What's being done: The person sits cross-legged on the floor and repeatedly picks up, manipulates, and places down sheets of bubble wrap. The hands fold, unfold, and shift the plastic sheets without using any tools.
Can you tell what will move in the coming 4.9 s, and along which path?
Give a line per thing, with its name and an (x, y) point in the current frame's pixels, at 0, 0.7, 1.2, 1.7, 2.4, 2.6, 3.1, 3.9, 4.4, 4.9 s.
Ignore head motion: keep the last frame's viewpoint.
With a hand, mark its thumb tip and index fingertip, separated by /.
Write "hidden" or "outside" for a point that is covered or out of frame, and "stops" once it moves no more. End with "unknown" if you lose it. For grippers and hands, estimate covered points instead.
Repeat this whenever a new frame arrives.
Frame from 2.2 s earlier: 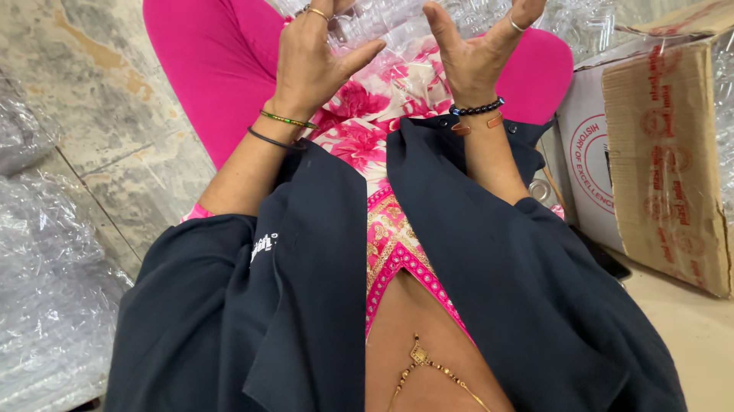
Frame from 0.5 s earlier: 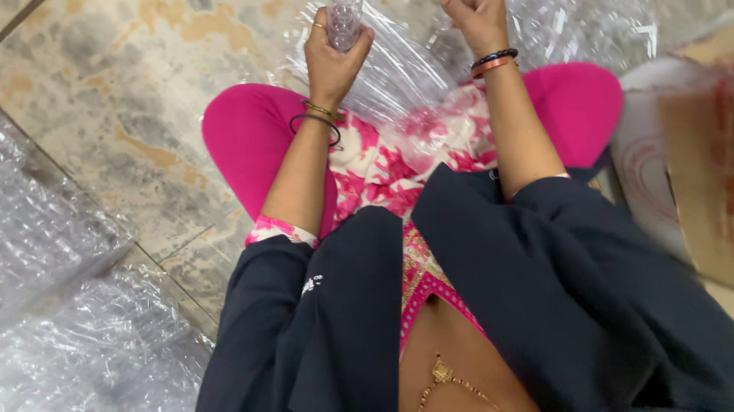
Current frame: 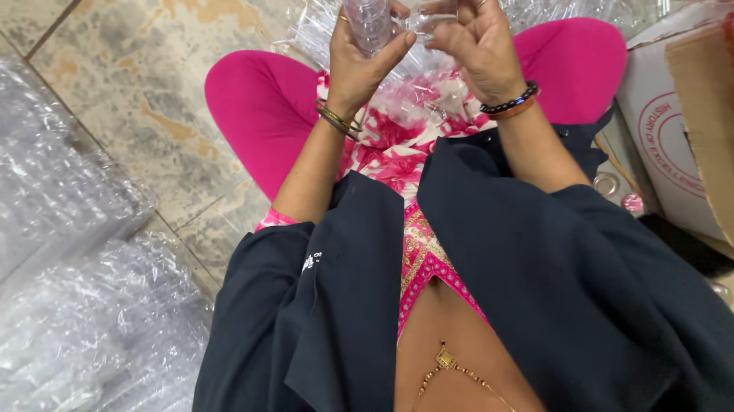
clear plastic bag of stacked cups: (390, 66) (390, 66) (390, 66) (390, 66) (404, 73) (416, 91) (396, 89) (419, 103) (444, 96) (487, 83)
stack of small clear plastic cups: (368, 23) (352, 30) (392, 25) (427, 39) (494, 68) (460, 103) hidden hidden hidden hidden
left hand: (412, 37)/(389, 9) (398, 52)/(381, 18) (386, 68)/(357, 33) (438, 49)/(419, 13) (373, 33)/(378, 56) (475, 138)/(484, 123) (482, 127)/(493, 109) (351, 116)/(364, 105) unknown
right hand: (438, 30)/outside (434, 55)/(433, 13) unknown

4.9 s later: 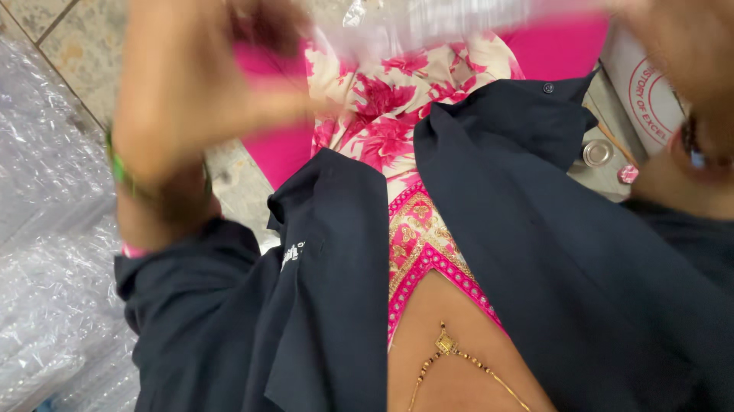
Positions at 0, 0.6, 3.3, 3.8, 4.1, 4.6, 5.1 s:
clear plastic bag of stacked cups: (453, 18) (449, 108) (182, 113) (174, 111) stops
stack of small clear plastic cups: hidden hidden hidden hidden hidden (415, 12) (442, 14)
left hand: (328, 75)/(294, 39) (354, 82)/(350, 64) (216, 98)/(181, 98) unknown
right hand: (594, 73)/(615, 71) (491, 64)/(506, 74) (446, 54)/(449, 38) (446, 54)/(448, 39) (440, 57)/(440, 46) (417, 30)/outside (446, 27)/outside

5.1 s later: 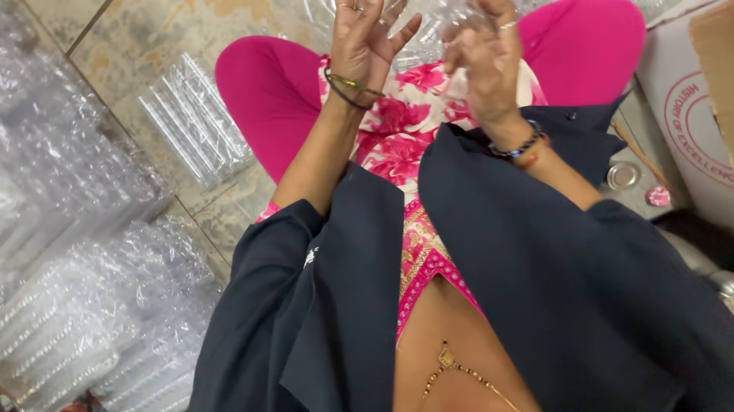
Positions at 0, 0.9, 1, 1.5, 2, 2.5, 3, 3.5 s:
stack of small clear plastic cups: (461, 23) (417, 25) (419, 40) (427, 37) (443, 37) (436, 31) (433, 16) (418, 15)
left hand: (374, 6)/outside (376, 27)/outside (382, 36)/outside (358, 16)/(363, 10) (434, 82)/(434, 46) (421, 62)/(429, 30) (431, 45)/(414, 9) (435, 27)/(435, 4)
right hand: (465, 37)/outside (441, 54)/(435, 17) (457, 46)/(426, 31) (450, 55)/(438, 19) outside/(440, 1) outside/(453, 4) outside outside

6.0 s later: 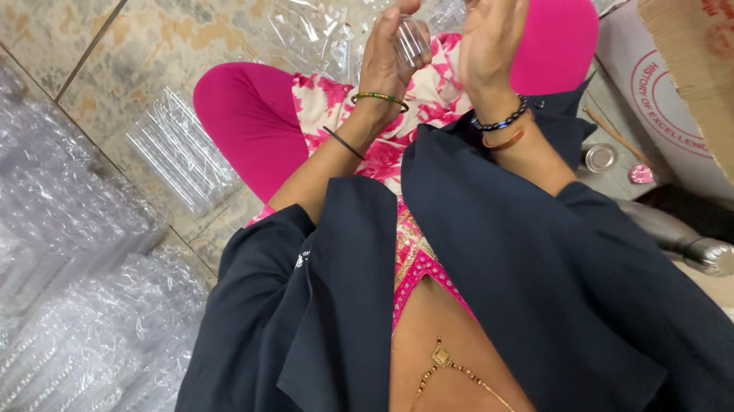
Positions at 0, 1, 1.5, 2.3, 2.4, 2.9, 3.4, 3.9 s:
stack of small clear plastic cups: (411, 41) (395, 54) (392, 52) (392, 53) (391, 56) (391, 34) (406, 42) (417, 13)
left hand: (392, 12)/(414, 2) (356, 17)/(389, 8) (315, 3)/(343, 15) (305, 3)/outside (327, 9)/(337, 3) (352, 20)/(358, 15) (372, 21)/(384, 8) (410, 46)/outside
right hand: outside (426, 42)/(389, 66) (398, 63)/(397, 41) (390, 70)/(391, 30) (389, 70)/(391, 34) (399, 60)/(405, 10) (421, 37)/(397, 50) outside

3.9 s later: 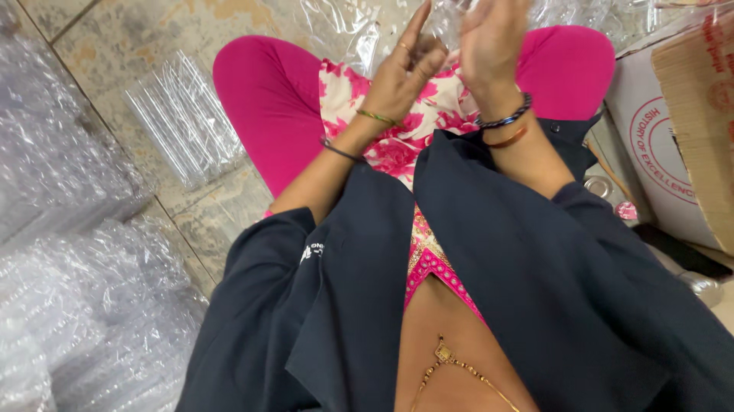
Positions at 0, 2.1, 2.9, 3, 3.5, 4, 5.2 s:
stack of small clear plastic cups: (445, 25) (330, 3) (369, 27) (373, 32) (349, 13) (351, 10) (361, 13)
left hand: (432, 56)/(415, 6) outside (393, 36)/(379, 17) (401, 43)/(384, 13) (371, 10)/outside (372, 7)/outside (387, 11)/outside
right hand: outside outside (416, 35)/(414, 29) unknown

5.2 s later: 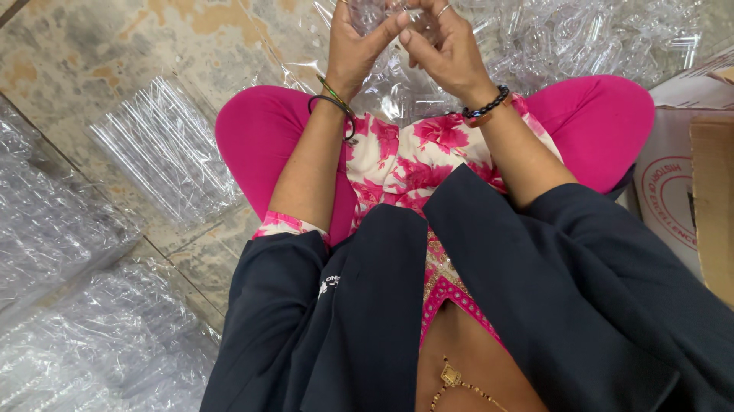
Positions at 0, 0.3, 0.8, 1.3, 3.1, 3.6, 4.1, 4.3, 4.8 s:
stack of small clear plastic cups: (368, 15) (399, 16) outside outside (421, 110) (443, 143) (436, 165) stops
short stack of clear plastic cups: hidden hidden hidden hidden hidden hidden (435, 61) (440, 77) (433, 79)
left hand: (401, 18)/outside (426, 41)/outside outside outside (419, 109)/(399, 66) (420, 144)/(418, 101) (404, 74)/(414, 60) (407, 65)/(417, 48) (417, 71)/(419, 60)
right hand: (406, 35)/(407, 5) outside unknown

